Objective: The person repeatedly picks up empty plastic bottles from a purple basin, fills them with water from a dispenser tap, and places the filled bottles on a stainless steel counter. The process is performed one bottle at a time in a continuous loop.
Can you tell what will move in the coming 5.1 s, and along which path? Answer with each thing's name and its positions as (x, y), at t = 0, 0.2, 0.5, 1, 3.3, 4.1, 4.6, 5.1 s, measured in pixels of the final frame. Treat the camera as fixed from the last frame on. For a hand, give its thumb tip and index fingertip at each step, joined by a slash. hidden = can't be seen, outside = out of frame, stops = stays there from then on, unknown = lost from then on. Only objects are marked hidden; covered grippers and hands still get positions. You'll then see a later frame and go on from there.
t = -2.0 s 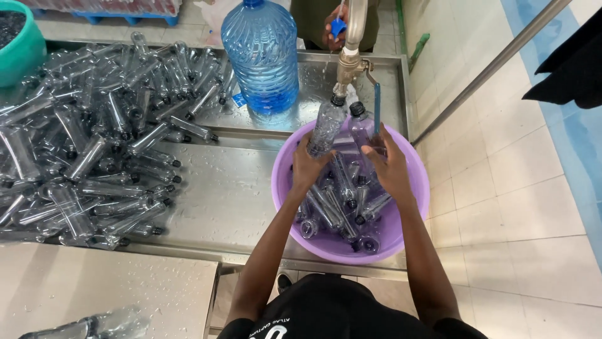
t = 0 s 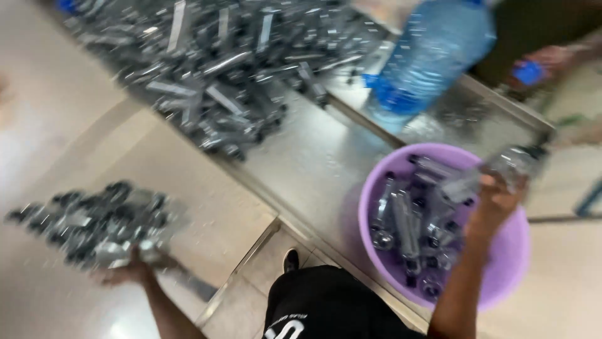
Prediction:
clear plastic bottle with black neck: (489, 173) (480, 180) (491, 189) (492, 184) (226, 232) (139, 222) hidden hidden
clear plastic bottle with black neck: hidden hidden hidden hidden (475, 190) (469, 173) (483, 180) (476, 176)
right hand: (460, 167)/(481, 154) (473, 184)/(502, 177) (476, 190)/(505, 182) (502, 195)/(500, 183) (489, 177)/(492, 178) (456, 124)/(468, 122) (482, 181)/(511, 177) (489, 212)/(495, 198)

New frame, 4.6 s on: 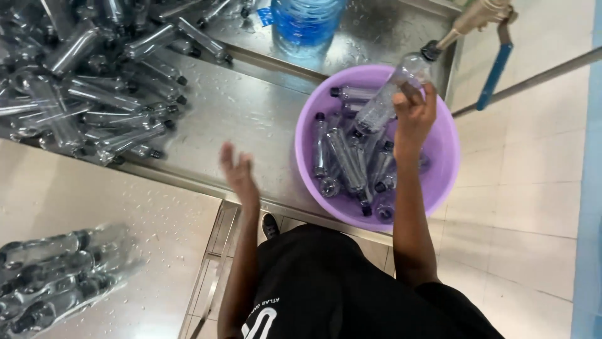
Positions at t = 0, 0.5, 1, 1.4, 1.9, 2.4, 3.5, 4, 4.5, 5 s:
clear plastic bottle with black neck: (395, 92) (389, 89) (390, 87) (390, 86) (388, 88) (337, 99) (141, 222) (93, 259) (67, 243) hidden
clear plastic bottle with black neck: hidden hidden (433, 160) (569, 142) (480, 124) (415, 96) hidden hidden (401, 107) (415, 98)
left hand: (249, 158)/(227, 149) (397, 126)/(375, 94) (400, 123)/(375, 94) (394, 121)/(371, 91) (395, 121)/(374, 92) (351, 128)/(326, 106) (160, 215)/(134, 228) (116, 241)/(90, 273) (93, 230)/(69, 262) (199, 178)/(177, 186)
right hand: (393, 94)/(419, 79) (410, 123)/(413, 105) (421, 168)/(416, 151) (542, 136)/(523, 116) (462, 138)/(504, 111) (399, 112)/(436, 81) unknown

